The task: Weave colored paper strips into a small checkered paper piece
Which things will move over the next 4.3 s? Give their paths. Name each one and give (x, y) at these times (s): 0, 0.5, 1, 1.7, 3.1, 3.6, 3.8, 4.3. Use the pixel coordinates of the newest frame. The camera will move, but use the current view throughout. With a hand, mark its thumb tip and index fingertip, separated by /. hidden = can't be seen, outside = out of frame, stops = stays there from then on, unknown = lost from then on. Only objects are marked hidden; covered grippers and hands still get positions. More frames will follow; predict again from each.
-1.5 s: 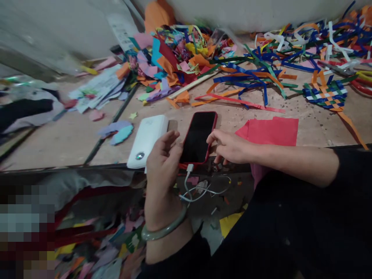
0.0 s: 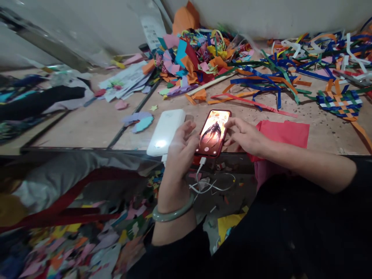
right hand: (232, 138)/(223, 128) (221, 145)/(208, 141) (228, 133)/(217, 129) (232, 130)/(220, 131) (227, 139)/(210, 143) (226, 139)/(210, 143) (232, 128)/(216, 123) (238, 120)/(230, 114)

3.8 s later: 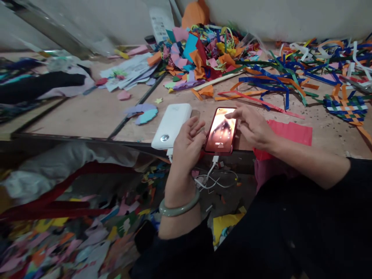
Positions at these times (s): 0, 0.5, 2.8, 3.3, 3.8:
left hand: (205, 132)/(198, 117) (204, 132)/(196, 118) (326, 207)/(327, 187) (335, 195)/(338, 182) (352, 198)/(348, 187)
right hand: (242, 125)/(226, 120) (249, 117)/(242, 111) unknown

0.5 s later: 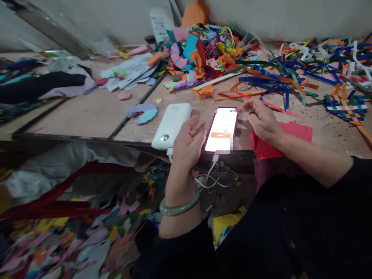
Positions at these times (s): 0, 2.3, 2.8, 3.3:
left hand: (205, 131)/(198, 117) (320, 198)/(321, 180) (328, 187)/(332, 175) (343, 189)/(341, 180)

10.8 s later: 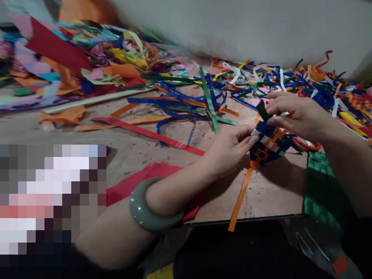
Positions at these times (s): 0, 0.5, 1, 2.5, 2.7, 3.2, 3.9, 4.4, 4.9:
checkered woven strip piece: (269, 143) (269, 144) (268, 145) (255, 167) (254, 168) (253, 168) (260, 175) (258, 169) (264, 163)
left hand: (260, 137)/(265, 143) (262, 140)/(272, 139) (260, 133)/(261, 143) (257, 139)/(252, 146) (256, 140)/(249, 149) (255, 140)/(248, 147) (262, 149)/(253, 152) (258, 143)/(250, 150) (258, 137)/(253, 146)
right hand: (261, 119)/(259, 124) (260, 119)/(263, 125) (259, 122)/(260, 126) (256, 134)/(272, 137) (256, 136)/(272, 139) (254, 130)/(265, 138) (249, 146)/(274, 149) (258, 142)/(275, 149) (261, 139)/(278, 146)

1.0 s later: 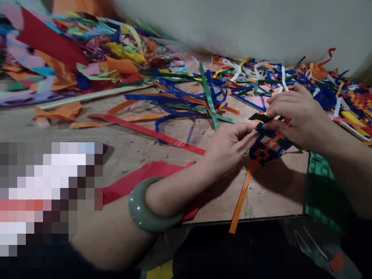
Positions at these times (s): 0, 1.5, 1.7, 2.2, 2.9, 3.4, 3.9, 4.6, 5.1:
checkered woven strip piece: (269, 144) (256, 167) (255, 168) (254, 168) (261, 175) (259, 169) (265, 163) (267, 165) (258, 170)
left hand: (262, 132)/(263, 143) (258, 138)/(253, 145) (257, 140)/(250, 148) (256, 139)/(249, 146) (263, 148)/(254, 152) (259, 142)/(251, 150) (259, 136)/(254, 145) (264, 135)/(260, 143) (257, 142)/(244, 148)
right hand: (260, 121)/(261, 125) (257, 133)/(273, 137) (258, 135)/(273, 138) (256, 129)/(266, 137) (250, 145)/(276, 149) (259, 141)/(276, 148) (262, 138)/(279, 146) (267, 138)/(277, 142) unknown

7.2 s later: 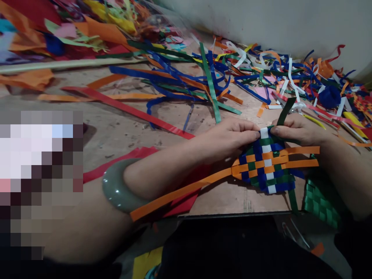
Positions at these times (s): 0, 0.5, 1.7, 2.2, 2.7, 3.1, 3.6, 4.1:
checkered woven strip piece: (267, 164) (266, 164) (260, 153) (261, 152) (261, 150) (258, 155) (257, 160) (252, 164)
left hand: (259, 136)/(261, 145) (261, 136)/(257, 148) (259, 126)/(256, 130) (258, 126)/(255, 130) (260, 124)/(257, 128) (264, 130)/(258, 131) (270, 137)/(262, 130) (259, 134)/(256, 140)

